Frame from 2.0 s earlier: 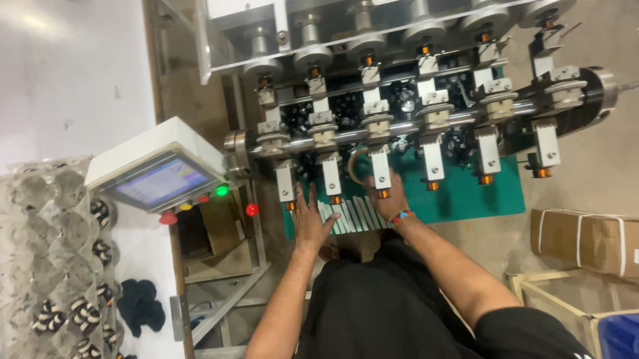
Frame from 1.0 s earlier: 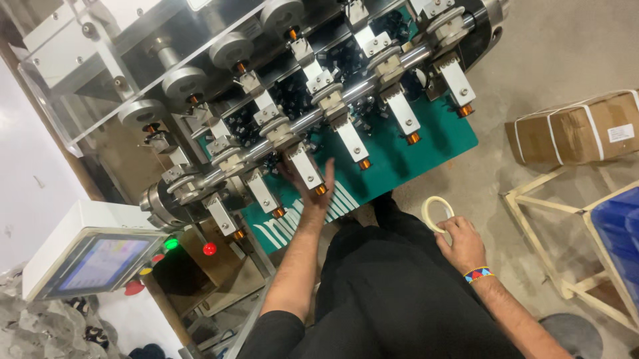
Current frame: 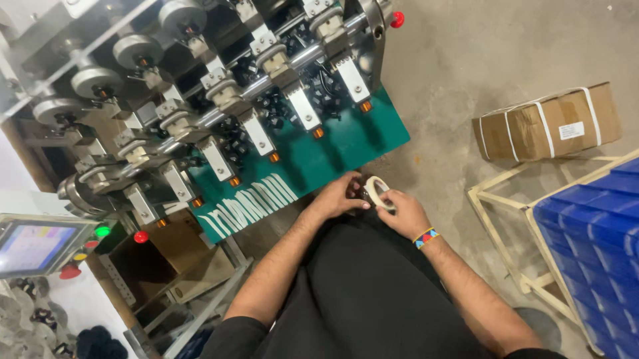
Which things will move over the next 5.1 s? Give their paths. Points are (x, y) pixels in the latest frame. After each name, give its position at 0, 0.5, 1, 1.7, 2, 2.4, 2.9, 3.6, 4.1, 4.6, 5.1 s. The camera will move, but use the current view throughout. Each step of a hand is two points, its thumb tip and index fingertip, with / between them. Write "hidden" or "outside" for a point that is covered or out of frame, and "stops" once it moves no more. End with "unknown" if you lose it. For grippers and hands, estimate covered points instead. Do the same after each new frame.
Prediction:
roll of masking tape: (378, 193) (369, 196) (360, 189) (356, 187) (349, 202) (356, 194) (344, 204) (342, 208) (334, 200) (341, 206) (333, 211)
strip of white tape: hidden (352, 175) (344, 158) stops
left hand: (365, 208)/(358, 181) (342, 163)/(332, 160) (337, 158)/(327, 141) (336, 156)/(327, 151) (343, 198)/(333, 186) (330, 160)/(319, 151) (335, 196)/(325, 192) (336, 207)/(327, 203) (318, 178)/(303, 162) (315, 169)/(307, 167) (326, 212)/(317, 206)
right hand: (380, 211)/(384, 201) (363, 187)/(363, 200) (348, 184)/(354, 192) (349, 178)/(350, 194) (339, 206)/(343, 201) (348, 184)/(347, 195) (336, 206)/(342, 212) (331, 210)/(331, 204) (325, 192)/(329, 203) (333, 194)/(331, 208) (321, 217)/(324, 212)

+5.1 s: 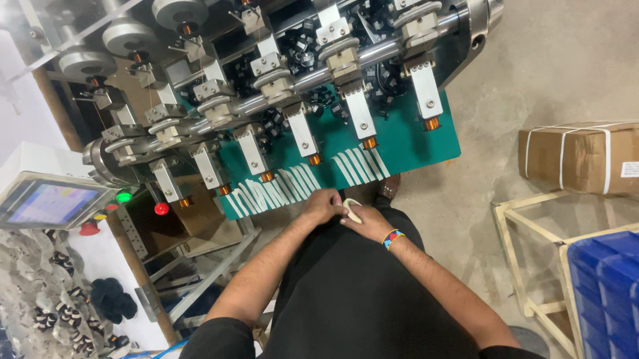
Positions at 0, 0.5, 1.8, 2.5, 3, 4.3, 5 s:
roll of masking tape: (352, 210) (349, 201) (344, 206) (335, 211) (339, 196) (237, 145) (237, 145)
left hand: (344, 209)/(336, 201) (332, 175)/(321, 160) (322, 163)/(319, 151) (318, 171)/(313, 167) (312, 220)/(306, 219) (321, 221)/(320, 220) (356, 111)/(363, 115)
right hand: (340, 216)/(343, 210) (339, 187)/(339, 201) (336, 189)/(334, 206) (333, 198)/(327, 211) (341, 212)/(348, 206) (409, 60)/(396, 55) outside/(617, 98)

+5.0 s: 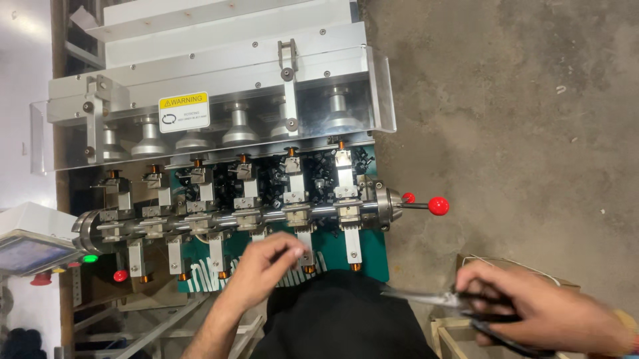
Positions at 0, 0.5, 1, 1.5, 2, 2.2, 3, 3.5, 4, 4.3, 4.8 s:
black-handled scissors: (461, 307) (391, 197) (411, 207) (422, 230) (419, 239) (402, 221) (342, 213) (364, 235) (304, 203) (277, 208) (293, 245)
left hand: (297, 251)/(303, 253) (350, 173)/(338, 176) (352, 154)/(344, 153) (348, 173)/(342, 171) (347, 171)/(342, 172) (352, 182)/(347, 181) (293, 162)/(286, 163) (306, 179)/(303, 177) (233, 172)/(229, 176) (254, 183)/(246, 184) (232, 170)/(231, 170)
right hand: (478, 328)/(460, 295) (386, 211)/(383, 171) (418, 216)/(408, 187) (439, 246)/(424, 212) (438, 254)/(431, 223) (418, 235)/(414, 203) (352, 227)/(346, 196) (373, 249)/(364, 220) (309, 221)/(318, 186) (282, 222)/(287, 191) (304, 259)/(295, 225)

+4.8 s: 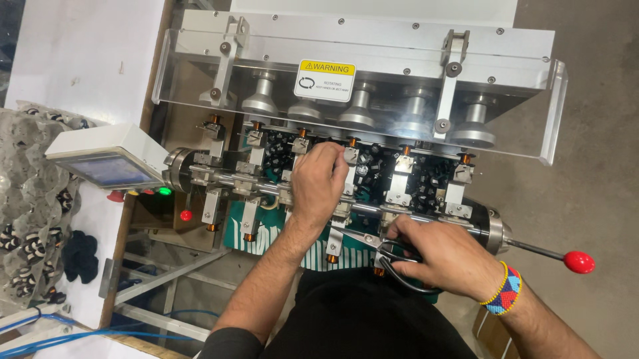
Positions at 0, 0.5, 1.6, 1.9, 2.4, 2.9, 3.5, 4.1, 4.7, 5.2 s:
black-handled scissors: (385, 249) (387, 256) (329, 190) (327, 202) (343, 240) (333, 244) (350, 252) (351, 256) (341, 247) (278, 182)
left hand: (342, 155)/(341, 154) (338, 158)/(336, 155) (301, 156)/(291, 157) (300, 144)/(296, 141) (308, 164)/(306, 160) (301, 144)/(298, 138) (304, 160)/(301, 151) (294, 163)/(291, 157) (309, 159)/(306, 157) (252, 148)/(245, 149)
right hand: (395, 267)/(391, 230) (403, 274)/(395, 237) (334, 210)/(347, 179) (334, 219)/(340, 193) (355, 260)/(350, 225) (346, 262)/(342, 229) (360, 273)/(358, 237) (361, 276)/(359, 240) (351, 267)/(349, 231) (284, 199)/(296, 167)

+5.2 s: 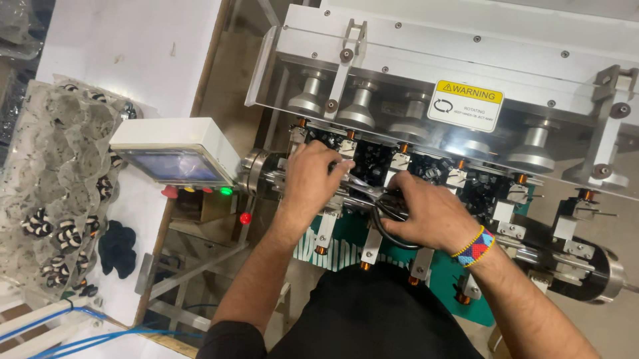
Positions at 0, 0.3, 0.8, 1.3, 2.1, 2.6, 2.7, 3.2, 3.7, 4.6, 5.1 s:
black-handled scissors: (377, 201) (368, 203) (370, 236) (318, 189) (450, 311) hidden hidden hidden hidden hidden (516, 340)
copper coil on black bobbin: (519, 319) (519, 319) (519, 319) (519, 319) (519, 319) (519, 319) (519, 319) (519, 319) (515, 327) (363, 354) (405, 317)
left hand: (349, 162)/(339, 161) (354, 148)/(350, 144) (351, 165)/(350, 162) (280, 138)/(275, 141) (323, 161)/(312, 159) (513, 353)/(531, 334) (531, 344)/(571, 341) (463, 310)/(451, 310) (468, 323)/(465, 309) (357, 339)/(371, 327) (394, 305)/(400, 286)
right hand: (385, 221)/(397, 187) (376, 222)/(384, 194) (386, 264)/(384, 228) (338, 217)/(353, 183) (441, 307)/(457, 293) (460, 250)/(471, 236) (449, 284)/(459, 270) (494, 350)/(494, 338) (508, 302)/(489, 307) (384, 323)/(384, 325) (384, 333)/(383, 329)

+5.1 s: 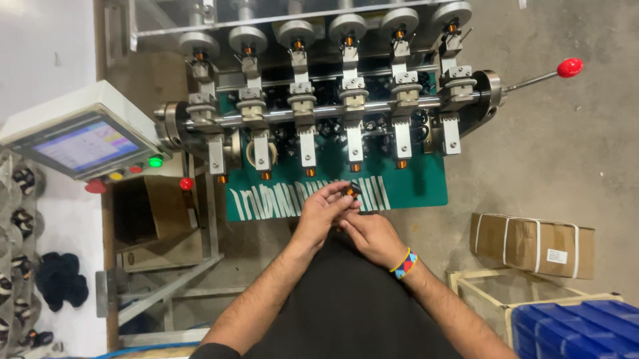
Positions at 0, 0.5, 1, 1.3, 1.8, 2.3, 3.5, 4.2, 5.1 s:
copper coil on black bobbin: (351, 192) (355, 201) (356, 198) (354, 200) (323, 216) (313, 218) (412, 214) (441, 210) (414, 194)
strip of white tape: (383, 192) (383, 192) (362, 217) (361, 227) (329, 219) (325, 214) hidden hidden hidden
left hand: (346, 199)/(348, 185) (351, 211)/(342, 197) (356, 210)/(349, 187) (353, 217)/(355, 196) (319, 215)/(332, 212) (316, 233)/(323, 199) (397, 224)/(406, 189) (425, 221)/(422, 203) (403, 166)/(390, 161)
right hand: (345, 225)/(345, 226) (382, 179)/(381, 172) (367, 212)/(366, 202) (360, 207)/(358, 194) (343, 218)/(341, 214) (331, 225)/(332, 210) (410, 210)/(407, 206) (429, 206)/(433, 203) (414, 194)/(411, 191)

